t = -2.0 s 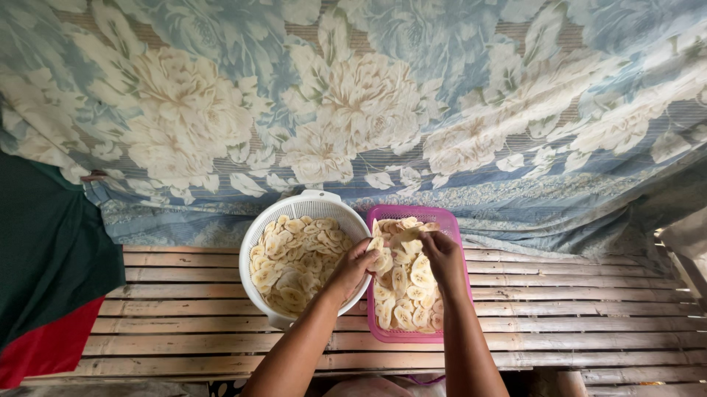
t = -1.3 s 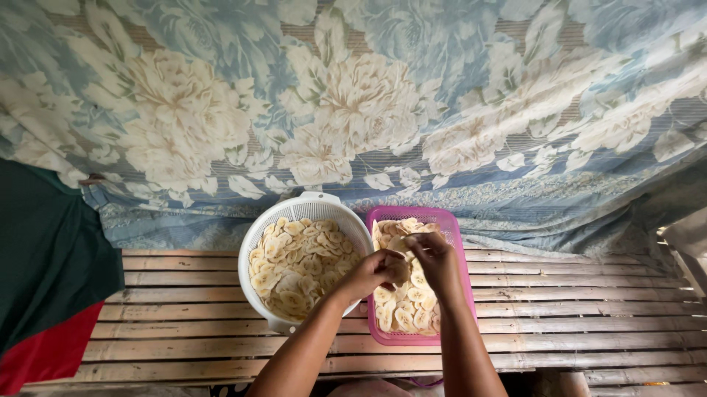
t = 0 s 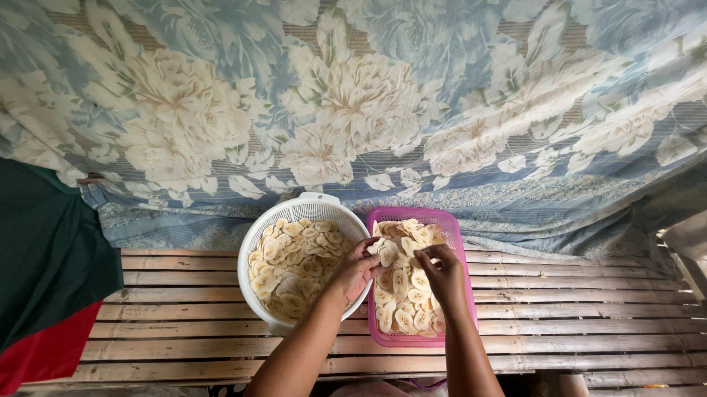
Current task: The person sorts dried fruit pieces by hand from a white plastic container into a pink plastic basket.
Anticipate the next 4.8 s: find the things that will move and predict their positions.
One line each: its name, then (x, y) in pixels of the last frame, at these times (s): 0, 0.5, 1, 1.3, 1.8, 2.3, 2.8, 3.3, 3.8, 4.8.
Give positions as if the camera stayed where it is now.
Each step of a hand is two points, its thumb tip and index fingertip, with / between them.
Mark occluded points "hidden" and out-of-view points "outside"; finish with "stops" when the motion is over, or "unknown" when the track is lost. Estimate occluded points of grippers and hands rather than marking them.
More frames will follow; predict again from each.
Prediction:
right hand: (417, 256)/(418, 256) (388, 260)/(392, 255) (404, 255)/(406, 252) (383, 256)/(389, 248) (384, 256)/(390, 253) (395, 265)/(395, 259) (408, 265)/(418, 254) (390, 261)/(387, 249) (394, 255)/(393, 246) (433, 248)/(436, 236)

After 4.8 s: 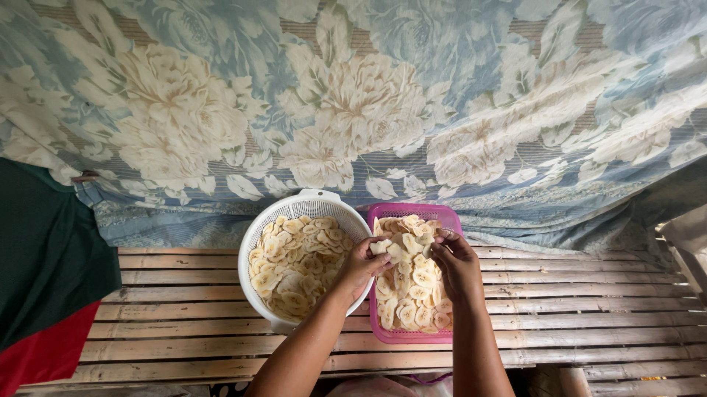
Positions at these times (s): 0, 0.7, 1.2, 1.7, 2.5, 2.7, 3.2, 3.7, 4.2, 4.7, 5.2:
left hand: (387, 255)/(387, 240) (405, 255)/(410, 250) (398, 249)/(401, 233) (399, 252)/(401, 236) (397, 249)/(400, 244) (400, 259)/(401, 252) (392, 255)/(393, 243) (389, 256)/(394, 244) (390, 247)/(395, 246) (384, 238)/(389, 240) (406, 261)/(416, 245)
right hand: (437, 246)/(440, 235) (435, 233)/(439, 223) (404, 252)/(403, 238) (421, 241)/(419, 231) (408, 257)/(407, 240) (402, 257)/(403, 244) (425, 245)/(426, 241) (395, 253)/(399, 245) (404, 246)/(407, 242) (414, 253)/(417, 254) (444, 234)/(442, 229)

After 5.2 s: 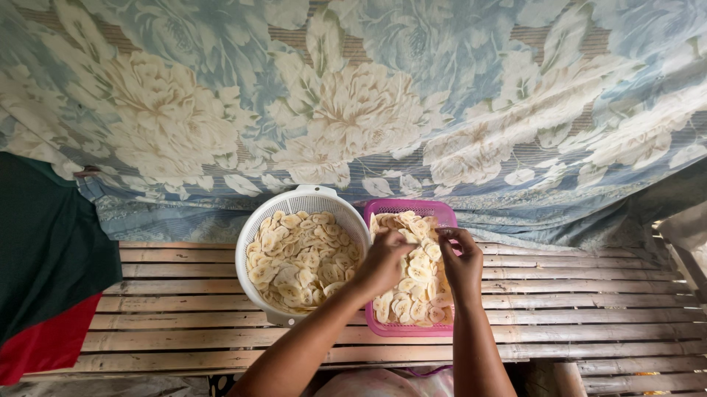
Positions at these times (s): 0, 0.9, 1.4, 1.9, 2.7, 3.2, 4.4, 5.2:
large bunch of banana slices: hidden hidden (326, 226) (316, 237) (327, 230) (323, 236) (334, 245) (328, 248)
left hand: (402, 264)/(412, 248) (320, 239)/(334, 231) (312, 225)/(321, 216) (312, 239)/(317, 236) (317, 231)/(327, 222) (312, 235)/(323, 220) (322, 241)/(338, 228) (319, 241)/(332, 229)
right hand: (441, 237)/(439, 232) (424, 248)/(422, 245) (420, 251)/(417, 247) (348, 239)/(355, 209) (344, 231)/(344, 223) (385, 223)/(382, 218) (407, 213)/(403, 215) (370, 221)/(372, 223)

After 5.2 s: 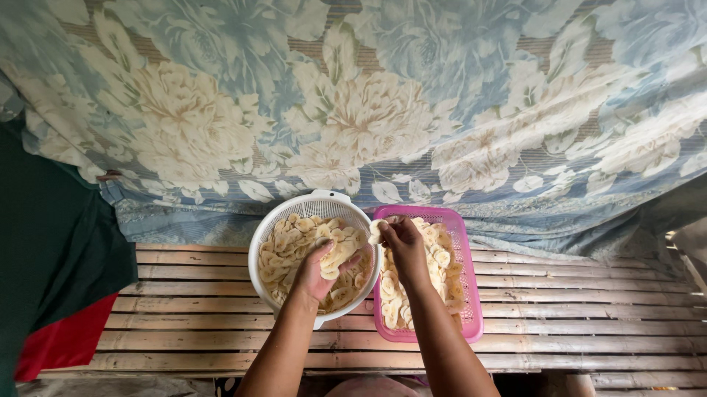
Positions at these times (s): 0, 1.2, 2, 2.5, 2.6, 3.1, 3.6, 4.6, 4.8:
large bunch of banana slices: (340, 250) (348, 243) (350, 254) (351, 255) (354, 256) (362, 252) (368, 267) stops
left hand: (332, 243)/(344, 232) (328, 234)/(356, 231) (337, 242)/(360, 238) (341, 243)/(363, 237) (343, 243)/(364, 240) (342, 239)/(367, 234) (360, 250)/(381, 246) (359, 240)/(387, 249) (358, 238)/(388, 245)
right hand: (383, 224)/(384, 227) (343, 277)/(338, 268) (353, 257)/(357, 241) (352, 255)/(363, 244) (353, 256)/(363, 241) (391, 254)/(394, 249) (375, 246)/(373, 241) (377, 260)/(376, 249) (377, 262)/(378, 254)

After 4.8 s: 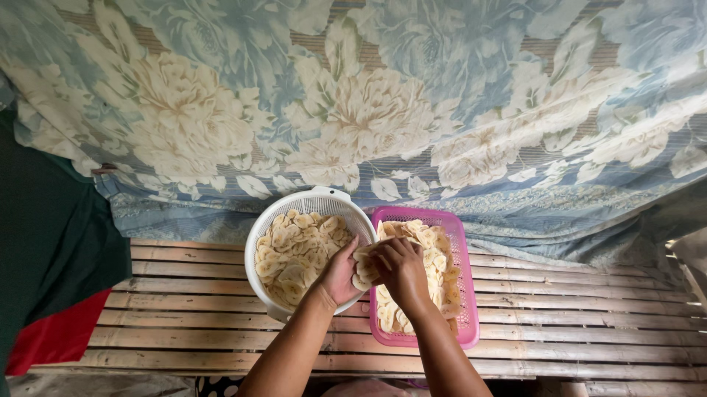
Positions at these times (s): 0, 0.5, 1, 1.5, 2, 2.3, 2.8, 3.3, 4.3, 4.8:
left hand: (355, 236)/(385, 244) (351, 235)/(383, 240) (364, 249)/(386, 244) (359, 244)/(378, 240) (365, 249)/(384, 250) (362, 246)/(387, 248) (358, 244)/(382, 243) (362, 250)/(382, 249) (365, 257)/(379, 246) (371, 261)/(380, 251)
right hand: (374, 261)/(374, 252) (408, 247)/(412, 240) (372, 272)/(375, 256) (409, 260)/(408, 256) (379, 265)/(373, 245) (384, 261)/(383, 253) (389, 266)/(390, 252) (376, 273)/(381, 266) (380, 266)/(382, 259) (378, 271)/(379, 265)

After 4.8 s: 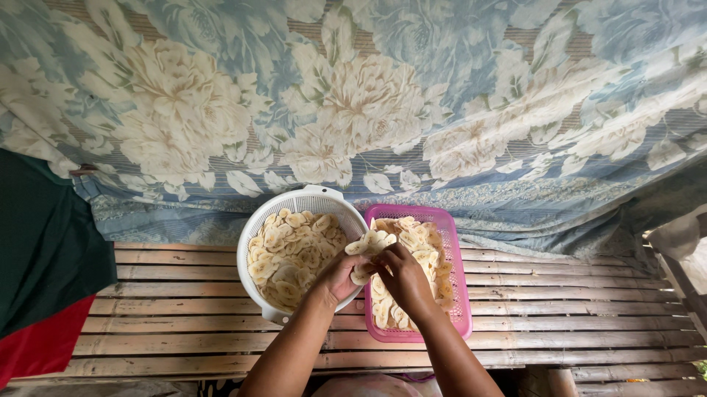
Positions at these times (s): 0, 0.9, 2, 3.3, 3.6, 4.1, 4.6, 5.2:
large bunch of banana slices: (369, 250) (369, 247) (372, 235) (373, 237) (369, 239) (377, 241) (375, 261) (385, 258)
left hand: (368, 257)/(376, 247) (363, 251)/(374, 240) (366, 239)/(375, 228) (365, 242)/(372, 229) (359, 241)/(367, 227) (365, 242)/(372, 238) (364, 241)/(392, 253) (382, 262)/(394, 244)
right hand: (377, 267)/(378, 261) (375, 264)/(382, 257) (379, 267)/(384, 260) (383, 266)/(387, 263) (406, 249)/(407, 247) (380, 262)/(384, 259) (380, 264)/(379, 250) (396, 249)/(396, 244)

